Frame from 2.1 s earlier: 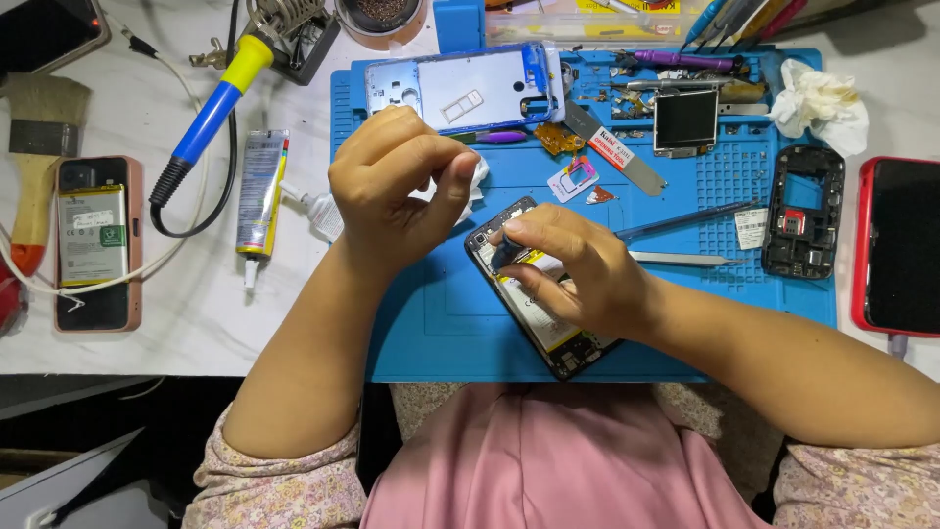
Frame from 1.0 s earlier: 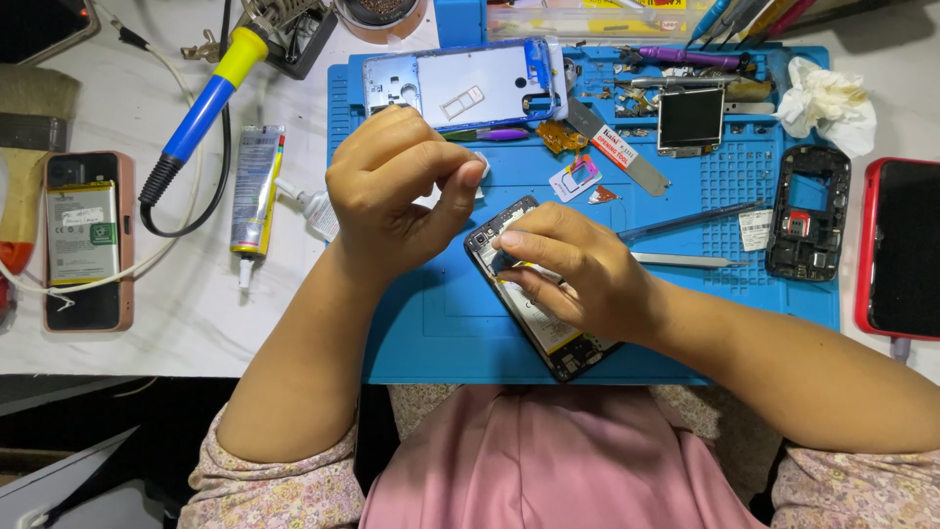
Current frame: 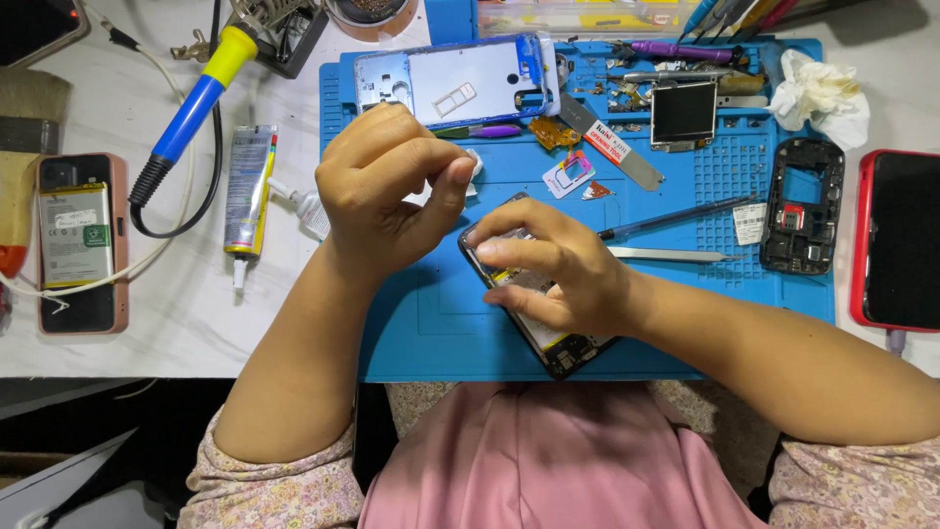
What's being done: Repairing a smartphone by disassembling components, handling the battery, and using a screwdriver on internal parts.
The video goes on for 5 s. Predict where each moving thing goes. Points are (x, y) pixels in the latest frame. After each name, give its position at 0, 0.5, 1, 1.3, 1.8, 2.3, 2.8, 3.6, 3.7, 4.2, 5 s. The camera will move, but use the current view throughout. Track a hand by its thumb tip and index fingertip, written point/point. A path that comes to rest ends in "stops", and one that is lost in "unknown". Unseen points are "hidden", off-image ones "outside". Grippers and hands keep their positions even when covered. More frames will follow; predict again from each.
gray precision screwdriver: (498, 254) (503, 250) (509, 244) (504, 257) (504, 258) (504, 261) (504, 260) (503, 258) (503, 258) (541, 234) (650, 170)
left hand: (478, 156)/(466, 172) (484, 219)/(510, 209) (508, 288)/(535, 214) (478, 279)/(537, 195) (458, 250)/(523, 187) (436, 241)/(512, 172) (412, 205)/(494, 170) (455, 221)/(475, 227) (470, 237)/(481, 237) (490, 268)/(488, 246) (526, 260)/(530, 255)
right hand: (488, 299)/(486, 257) (516, 254)/(493, 224) (525, 248)/(486, 232) (536, 247)/(493, 239) (545, 243)/(493, 241) (546, 238)/(488, 240) (538, 252)/(487, 251) (500, 278)/(495, 262) (505, 270)/(494, 233) (535, 249)/(574, 204) (602, 209)/(733, 143)

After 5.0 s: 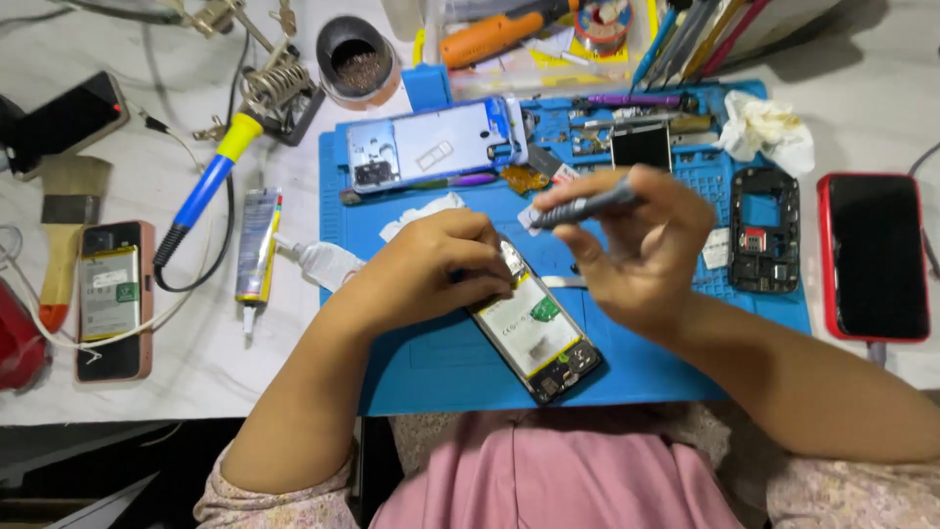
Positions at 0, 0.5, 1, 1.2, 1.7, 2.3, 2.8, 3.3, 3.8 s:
gray precision screwdriver: (585, 207) (622, 156) (571, 208) (576, 220) (568, 259) (567, 265) (569, 266) (568, 261) (584, 251)
left hand: (501, 292)/(503, 287) (576, 346)/(588, 341) (486, 277)/(500, 244) (486, 280)/(500, 244) (489, 286)/(501, 239) (492, 287)/(501, 241) (493, 290)/(506, 237) (500, 291)/(511, 238) (496, 295)/(512, 231)
right hand: (557, 242)/(638, 182) (579, 194)/(675, 130) (550, 234)/(570, 199) (587, 237)/(607, 217) (598, 265)/(576, 246) (601, 278)/(582, 268) (599, 276)/(584, 267) (589, 277)/(585, 270) (602, 270)/(587, 244)

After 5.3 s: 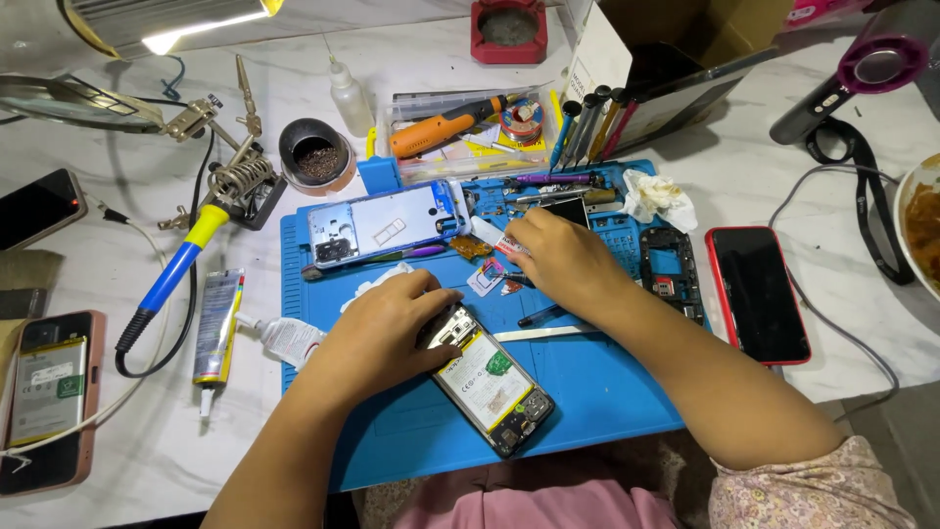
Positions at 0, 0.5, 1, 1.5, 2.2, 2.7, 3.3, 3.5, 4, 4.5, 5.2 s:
flat metal opening tool with red label: (502, 241) (521, 229) (541, 325) (506, 365) (505, 362) (496, 358) (497, 358) (505, 358) (517, 353) (537, 327) (476, 274)
silver and black motherboard cover plate: (449, 331) (449, 331) (449, 331) (449, 331) (449, 331) (449, 331) (447, 331) (446, 330) (433, 325) (405, 295) (410, 304)
left hand: (451, 349)/(451, 306) (448, 352)/(450, 304) (446, 345)/(452, 303) (438, 330)/(446, 297) (439, 331)/(440, 303) (440, 333)/(441, 305) (441, 334)/(442, 308) (455, 359)/(453, 307) (438, 326)/(443, 290) (407, 289)/(413, 271) (424, 323)/(424, 286)
right hand: (515, 258)/(512, 234) (537, 241)/(523, 229) (572, 359)/(569, 339) (535, 402)/(522, 389) (530, 400)/(515, 386) (517, 397)/(501, 382) (527, 397)/(510, 380) (541, 395)/(516, 377) (549, 377)/(535, 372) (576, 315)/(594, 278) (484, 260)/(489, 216)

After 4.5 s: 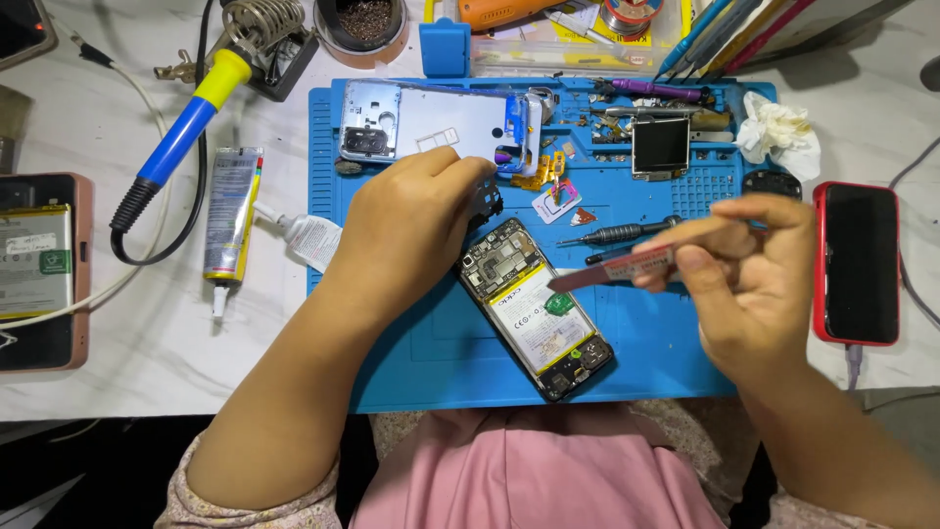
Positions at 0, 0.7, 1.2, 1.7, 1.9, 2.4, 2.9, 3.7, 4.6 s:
flat metal opening tool with red label: (632, 266) (552, 187) (545, 190) (549, 193) (546, 191) (538, 186) stops
silver and black motherboard cover plate: (483, 203) (479, 217) (476, 220) (476, 222) (474, 224) hidden hidden hidden hidden
left hand: (471, 194)/(484, 171) (479, 239)/(490, 193) (479, 249)/(489, 196) (482, 252)/(491, 199) (481, 252)/(494, 199) stops
right hand: (682, 258)/(730, 217) (563, 170)/(584, 111) (553, 171)/(572, 116) (552, 185)/(575, 127) (548, 181)/(570, 121) (542, 167)/(550, 116) (543, 172)/(547, 119) (552, 167)/(558, 112) (545, 175)/(541, 117)

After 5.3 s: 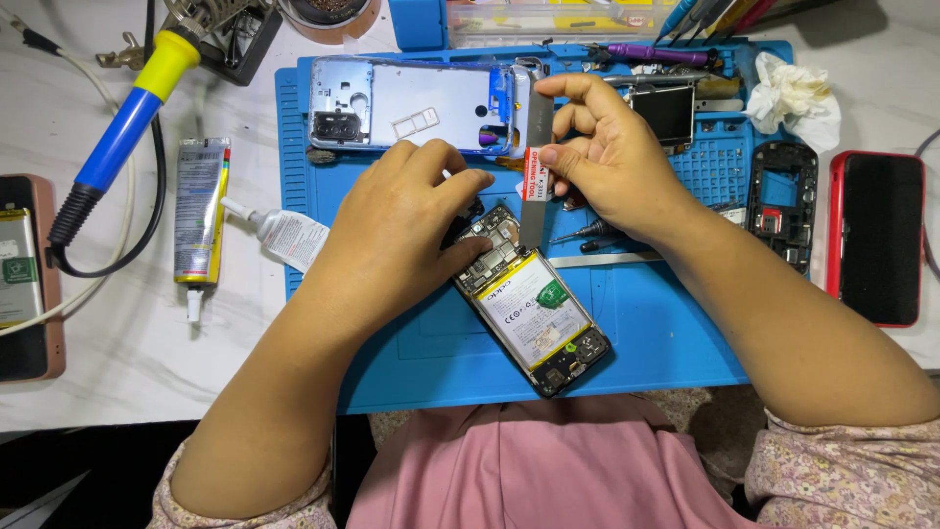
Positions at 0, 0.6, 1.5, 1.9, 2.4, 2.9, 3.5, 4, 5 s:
flat metal opening tool with red label: (536, 172) (561, 149) (614, 150) (594, 271) (607, 295) (651, 283) (635, 304) (623, 337) (749, 256)
white phone battery with yellow edges: (533, 310) (533, 310) (533, 310) (533, 310) (533, 310) (533, 310) (532, 323) (527, 332) (640, 241)
silver and black motherboard cover plate: (463, 217) (453, 206) (460, 212) (462, 186) (463, 188) (464, 185) (468, 188) (469, 190) (478, 183)
left hand: (477, 245)/(485, 184) (459, 232)/(460, 169) (474, 260)/(489, 177) (458, 315)/(501, 201) (463, 318)/(509, 198) (468, 322)/(509, 199) (460, 316)/(516, 204) (460, 312)/(513, 212) (468, 202)/(494, 149)
right hand: (543, 157)/(538, 88) (573, 136)/(581, 59) (615, 129)/(645, 24) (619, 261)/(628, 239) (619, 288)/(635, 277) (618, 288)/(622, 275) (602, 312)/(595, 303) (563, 348)/(578, 327) (686, 262)/(763, 179)

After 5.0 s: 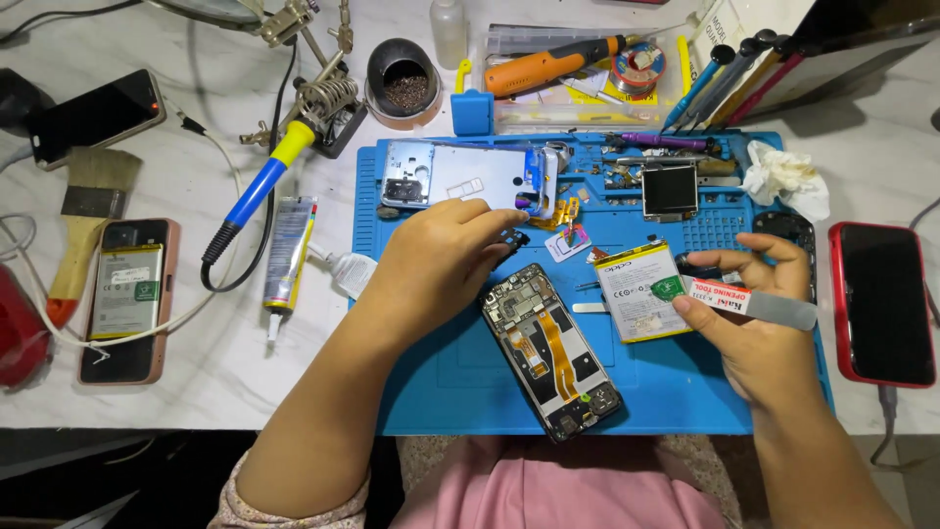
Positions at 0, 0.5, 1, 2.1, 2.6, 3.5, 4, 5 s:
flat metal opening tool with red label: (734, 301) (702, 286) (657, 259) (639, 260) stops
white phone battery with yellow edges: (645, 292) (635, 299) (605, 298) (600, 292) (597, 302) (617, 289) (623, 272) (619, 275)
silver and black motherboard cover plate: (510, 240) (531, 306) hidden hidden hidden (513, 311) stops
left hand: (502, 254)/(522, 215) (566, 339)/(566, 294) (575, 319)/(615, 296) (598, 303)/(614, 306) (592, 310)/(606, 259) (609, 334)/(617, 320) outside outside
right hand: (688, 312)/(743, 242) (676, 315)/(717, 258) (645, 330)/(673, 288) (648, 310)/(646, 292) (618, 309)/(619, 314) (621, 314)/(605, 311) (653, 290)/(658, 286) (635, 290)/(651, 285)

